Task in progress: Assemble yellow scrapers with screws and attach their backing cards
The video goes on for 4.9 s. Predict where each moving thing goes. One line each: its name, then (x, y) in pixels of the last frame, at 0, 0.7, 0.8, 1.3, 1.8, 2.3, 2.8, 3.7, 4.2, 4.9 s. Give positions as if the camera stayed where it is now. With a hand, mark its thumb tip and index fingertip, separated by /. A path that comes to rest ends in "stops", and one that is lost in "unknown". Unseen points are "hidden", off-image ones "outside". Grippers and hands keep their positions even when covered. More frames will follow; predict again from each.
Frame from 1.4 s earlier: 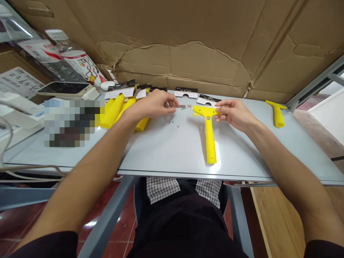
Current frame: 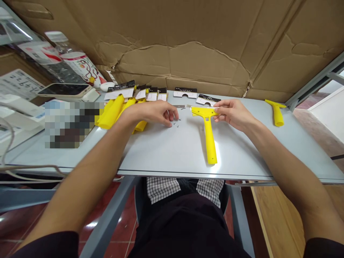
small metal screw: (174, 123) (174, 125) (175, 125) (191, 111) (194, 110) (188, 110) (188, 107) (188, 101) (197, 111) (196, 112)
left hand: (171, 126)/(176, 122) (172, 127)/(172, 127) (173, 126)/(172, 127) (191, 112)/(190, 113) (193, 111)/(193, 111) (190, 109)/(192, 110) (199, 112)/(193, 109) (188, 102)/(191, 100) (196, 112)/(199, 113) (196, 113)/(198, 111)

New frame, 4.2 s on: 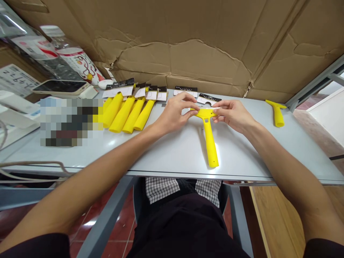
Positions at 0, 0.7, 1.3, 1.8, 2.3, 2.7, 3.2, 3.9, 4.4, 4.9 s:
yellow scraper: (208, 130) (208, 131) (208, 131) (207, 132) (200, 122) (197, 121) (197, 118) (197, 117) (192, 116) (201, 113)
left hand: (196, 111)/(200, 112) (196, 113)/(198, 110) (197, 113)/(196, 105) (197, 113)/(194, 105) (208, 118)/(199, 99) (199, 122)/(203, 112) (198, 122)/(202, 114) (197, 122)/(203, 104) (195, 119)/(200, 106) (194, 121)/(202, 105)
right hand: (209, 112)/(213, 108) (209, 111)/(212, 108) (210, 112)/(212, 108) (208, 115)/(211, 108) (212, 109)/(216, 105) (208, 112)/(211, 107) (204, 114)/(210, 109) (205, 114)/(212, 108) (209, 98)/(212, 107) (205, 110)/(208, 113)

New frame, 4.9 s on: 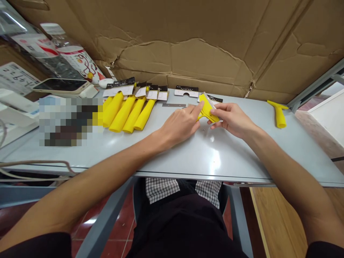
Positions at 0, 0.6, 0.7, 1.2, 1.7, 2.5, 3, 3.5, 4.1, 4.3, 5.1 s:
yellow scraper: (202, 113) (202, 114) (202, 114) (202, 114) (203, 115) (202, 114) (202, 114) (188, 118) (189, 117) (188, 117) (177, 104)
left hand: (195, 122)/(203, 105) (196, 122)/(202, 105) (196, 122)/(202, 105) (194, 122)/(200, 105) (195, 122)/(202, 107) (195, 122)/(201, 105) (193, 121)/(200, 105) (199, 116)/(203, 114) (197, 117)/(194, 115) (197, 119)/(193, 114) (184, 102)/(181, 98)
right hand: (206, 110)/(209, 113) (203, 115)/(207, 114) (204, 115)/(206, 109) (207, 109)/(205, 108) (208, 109)/(208, 107) (205, 115)/(209, 107) (206, 110)/(209, 107) (218, 113)/(214, 113) (206, 126)/(200, 125) (208, 126)/(200, 129) (209, 104)/(204, 105)

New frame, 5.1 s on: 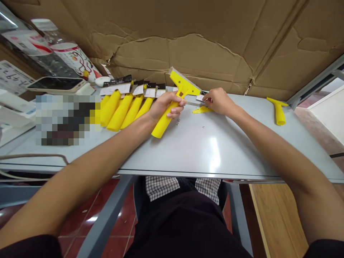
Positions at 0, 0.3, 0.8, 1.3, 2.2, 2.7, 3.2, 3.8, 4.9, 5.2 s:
yellow scraper: (175, 102) (174, 103) (180, 108) (185, 115) (189, 119) (188, 116) stops
small purple screwdriver: (233, 113) (233, 113) (233, 113) (233, 113) (233, 113) (233, 113) (229, 106) (225, 109) (224, 107) (222, 108)
left hand: (182, 100)/(179, 96) (181, 99)/(178, 95) (188, 106)/(184, 101) (193, 114)/(191, 109) (198, 120)/(197, 117) (195, 116)/(191, 112) (194, 114)/(190, 111) (194, 114)/(191, 112) stops
right hand: (208, 102)/(203, 102) (204, 104)/(203, 106) (210, 106)/(209, 109) (211, 105)/(209, 108) (210, 109)/(206, 113) (226, 110)/(224, 106) (227, 109)/(224, 109) (219, 113)/(218, 113) (216, 108)/(216, 107) (220, 102)/(220, 106)

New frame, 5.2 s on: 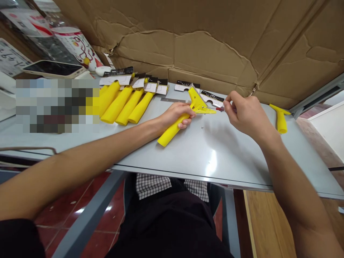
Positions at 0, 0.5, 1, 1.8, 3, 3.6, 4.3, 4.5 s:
right hand: (222, 104)/(222, 107) (222, 108)/(221, 108) (218, 107)/(223, 110) (223, 106)/(228, 112) (221, 109)/(218, 112) (221, 110)/(216, 111) (222, 111)/(217, 110) (219, 108)/(220, 111)

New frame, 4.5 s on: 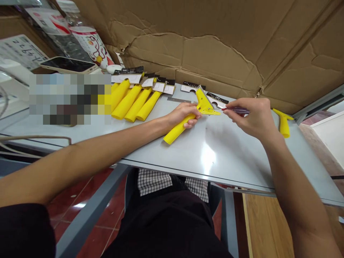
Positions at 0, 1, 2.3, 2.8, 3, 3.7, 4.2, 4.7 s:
right hand: (224, 110)/(225, 113) (230, 104)/(236, 111) (228, 111)/(225, 113) (230, 108)/(229, 110) (227, 111)/(226, 110) (229, 114)/(221, 109) (229, 114)/(223, 109) (224, 116)/(220, 114)

